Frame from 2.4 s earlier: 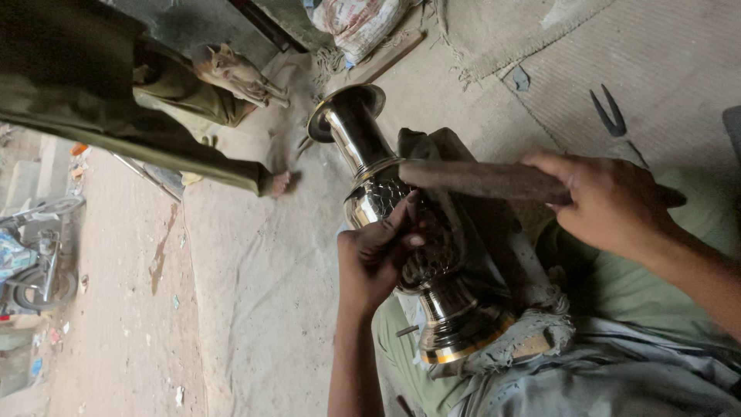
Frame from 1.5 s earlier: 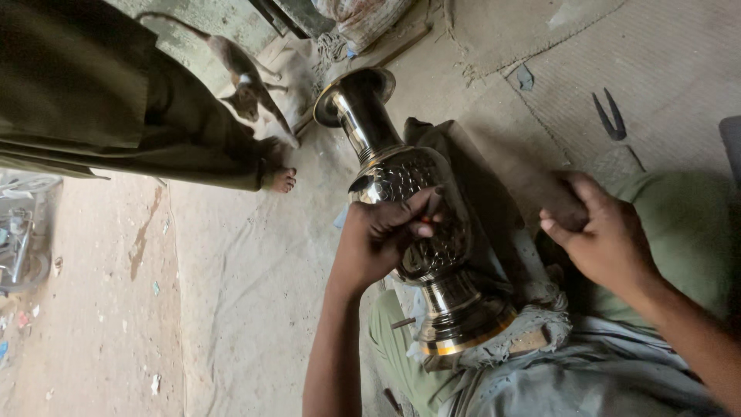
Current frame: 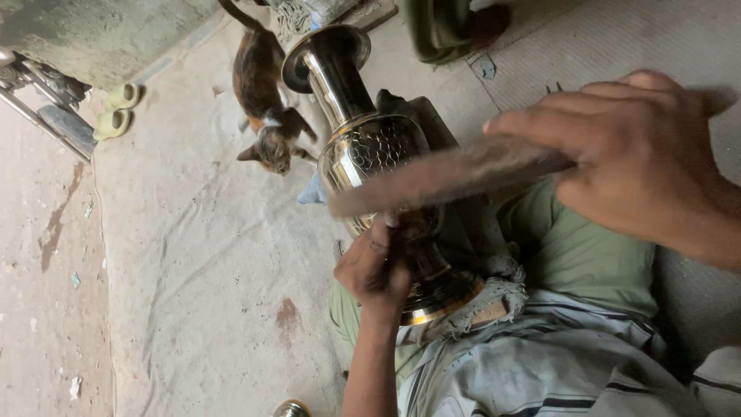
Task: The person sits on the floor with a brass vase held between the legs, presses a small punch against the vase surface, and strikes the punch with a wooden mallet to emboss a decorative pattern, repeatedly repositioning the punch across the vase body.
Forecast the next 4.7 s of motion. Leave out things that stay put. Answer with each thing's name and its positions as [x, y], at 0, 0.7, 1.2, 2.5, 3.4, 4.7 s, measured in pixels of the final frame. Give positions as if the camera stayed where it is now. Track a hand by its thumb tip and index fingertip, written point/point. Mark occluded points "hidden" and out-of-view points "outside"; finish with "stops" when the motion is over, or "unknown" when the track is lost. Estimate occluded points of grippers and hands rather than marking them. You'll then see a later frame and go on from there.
flat wooden mallet stick: [527, 155] [538, 156] [518, 182] [392, 83] [469, 137] [553, 62]
small metal punch: [391, 225] [389, 223] [300, 224] [326, 208] [359, 194] [342, 201]
left hand: [390, 229]/[390, 204] [391, 233]/[389, 201] [315, 234]/[295, 206] [344, 214]/[307, 189] [363, 208]/[358, 177] [351, 218]/[341, 182]
right hand: [555, 156]/[506, 128] [585, 180]/[553, 142] [506, 230]/[524, 205] [422, 124]/[411, 106] [511, 147]/[474, 116] [514, 141]/[520, 118]

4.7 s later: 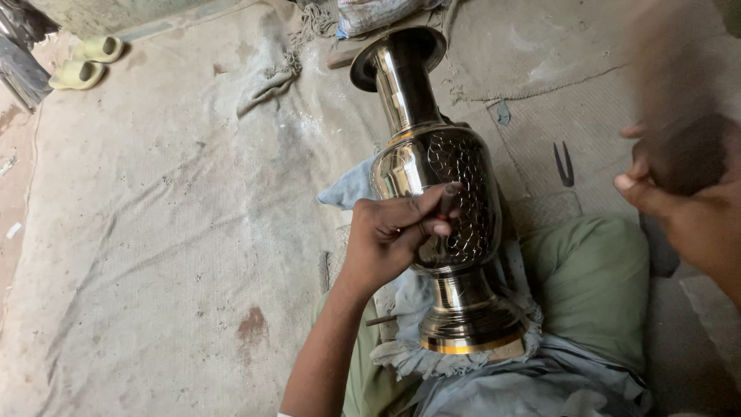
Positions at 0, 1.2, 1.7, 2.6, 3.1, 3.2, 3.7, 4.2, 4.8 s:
flat wooden mallet stick: [683, 110] [587, 121] [563, 174] [675, 166] [557, 159] [520, 133] [578, 148] [578, 182] [705, 240]
small metal punch: [446, 204] [430, 217] [461, 220] [466, 224] [418, 239] [416, 234] [438, 229] [446, 235] [480, 258]
left hand: [448, 224]/[455, 182] [440, 224]/[423, 193] [454, 228]/[473, 195] [451, 239]/[468, 214] [430, 241]/[415, 215] [428, 241]/[413, 216] [442, 242]/[437, 206] [435, 241]/[457, 221] [438, 266]/[479, 251]
right hand: [613, 179]/[628, 158] [621, 124]/[570, 84] [603, 187]/[567, 158] [594, 223]/[611, 214] [583, 162]/[532, 128] [574, 165]/[536, 135] [622, 178]/[599, 138] [623, 206]/[586, 182] [620, 239]/[637, 228]

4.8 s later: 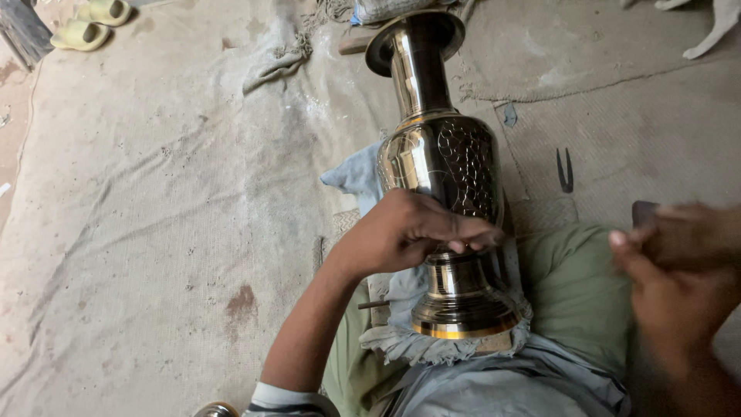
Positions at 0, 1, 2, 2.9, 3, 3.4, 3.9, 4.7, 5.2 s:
flat wooden mallet stick: [695, 241] [532, 170] [670, 147] [707, 285] [588, 256] [711, 176] [607, 195] [574, 178] [667, 278]
small metal punch: [480, 240] [417, 244] [455, 222] [496, 255] [489, 248] [462, 231] [454, 237] [442, 246] [505, 255]
left hand: [438, 246]/[481, 232] [425, 241]/[422, 228] [451, 235]/[458, 205] [441, 259]/[469, 255] [441, 256]/[474, 254] [459, 240]/[471, 212] [428, 249]/[441, 248] [453, 242]/[444, 238] [457, 264]/[509, 245]
right hand: [614, 237]/[632, 227] [586, 181]/[504, 131] [604, 190]/[604, 158] [619, 259]/[636, 248] [600, 268]/[601, 251] [604, 201]/[622, 166] [640, 213]/[576, 159] [648, 197]/[615, 157] [625, 251]/[637, 236]

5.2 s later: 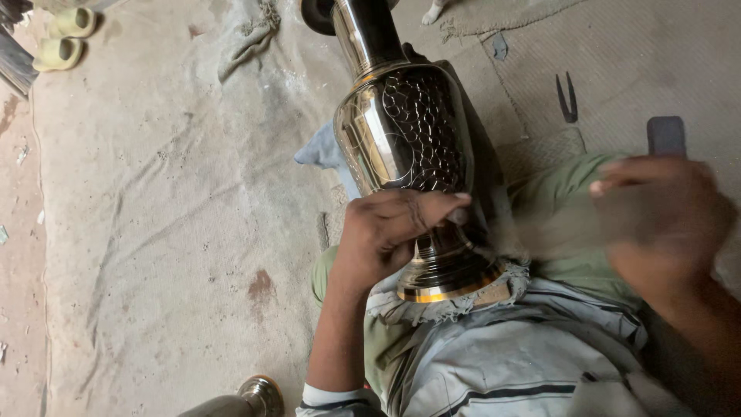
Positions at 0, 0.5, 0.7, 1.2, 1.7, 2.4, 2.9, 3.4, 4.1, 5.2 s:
flat wooden mallet stick: [619, 217] [561, 250] [556, 185] [556, 185] [556, 185] [563, 240] [621, 206] [588, 141] [581, 167] [560, 217]
small metal punch: [455, 215] [370, 180] [342, 168] [282, 143] [302, 136] [298, 199] [391, 190] [399, 206] [421, 221] [449, 210]
left hand: [411, 231]/[454, 205] [550, 372]/[562, 347] [577, 363]/[608, 334] [300, 144]/[265, 132] [306, 135]/[288, 120] [310, 205]/[283, 185] [407, 206]/[366, 166] [402, 208]/[383, 185] [413, 210]/[438, 197] [410, 221]/[450, 213]
right hand: [594, 188]/[603, 170] [559, 284]/[572, 246] [551, 236]/[570, 193] [467, 82]/[471, 44] [486, 77]/[466, 59] [540, 269]/[557, 228] [625, 202]/[614, 189] [588, 163]/[561, 106] [604, 172]/[584, 135] [567, 219]/[583, 207]

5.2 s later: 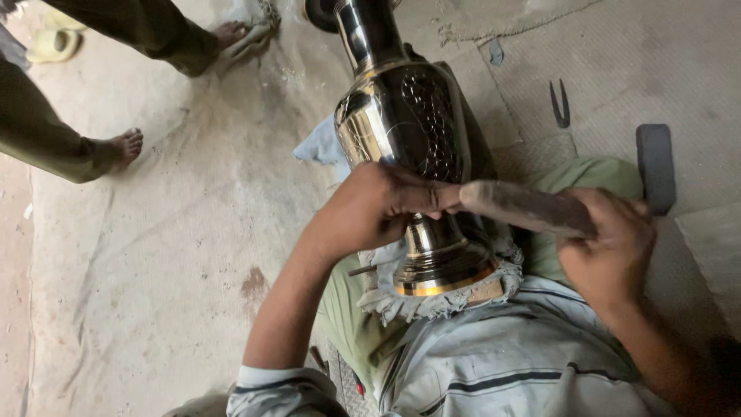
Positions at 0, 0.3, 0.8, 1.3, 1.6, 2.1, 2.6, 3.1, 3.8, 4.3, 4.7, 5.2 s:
flat wooden mallet stick: [556, 213] [562, 190] [591, 230] [569, 231] [612, 208] [585, 166] [593, 178] [642, 154] [555, 93] outside [535, 38] [545, 0]
small metal punch: [449, 204] [404, 180] [265, 271] [291, 241] [388, 176] [488, 153] [510, 158] [353, 147] [372, 141] [366, 147] [403, 133] [413, 133]
left hand: [410, 215]/[450, 206] [387, 197]/[396, 176] [279, 275]/[256, 259] [305, 251]/[278, 225] [399, 190]/[371, 148] [462, 180]/[503, 127] [486, 190]/[530, 137] [372, 156]/[350, 113] [393, 155]/[352, 110] [388, 149]/[347, 114] [412, 148]/[409, 93] [410, 158]/[413, 105]
right hand: [562, 217]/[578, 206] [572, 228]/[587, 195] [563, 238]/[575, 218] [549, 232]/[561, 219] [603, 220]/[584, 210] [571, 196]/[572, 145] [581, 201]/[588, 169] [580, 200]/[590, 176] [545, 151]/[558, 103] [480, 2]/outside [565, 74]/[529, 45] [545, 91]/[540, 34]

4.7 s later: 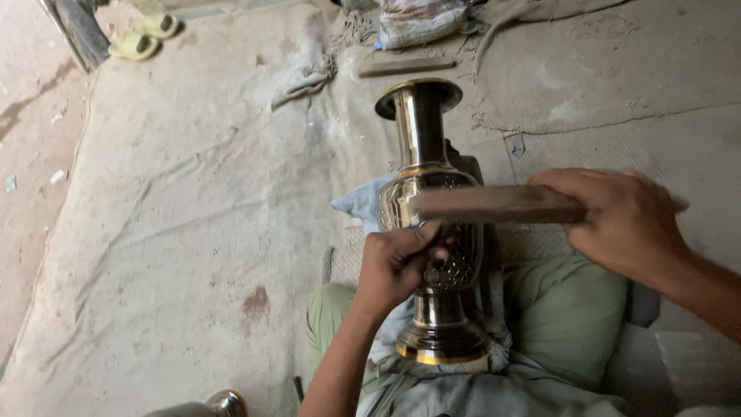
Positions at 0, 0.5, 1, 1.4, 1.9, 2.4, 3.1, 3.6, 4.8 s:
flat wooden mallet stick: [544, 205] [557, 178] [550, 214] [534, 230] [582, 190] [521, 181] [530, 161] [537, 195] [496, 156]
small metal punch: [438, 237] [445, 239] [435, 242] [458, 234] [443, 231] [417, 232] [410, 221] [434, 225] [395, 239]
left hand: [442, 248]/[449, 213] [438, 255]/[450, 222] [429, 250]/[438, 217] [435, 246]/[471, 222] [426, 243]/[451, 217] [414, 245]/[416, 222] [413, 237]/[404, 203] [423, 240]/[439, 205] [401, 248]/[390, 219]
right hand: [565, 219]/[542, 192] [548, 224]/[552, 181] [576, 234]/[549, 205] [542, 256]/[546, 222] [543, 232]/[550, 213] [537, 199]/[499, 166] [544, 176]/[505, 152] [567, 218]/[543, 199] [507, 159]/[472, 154]

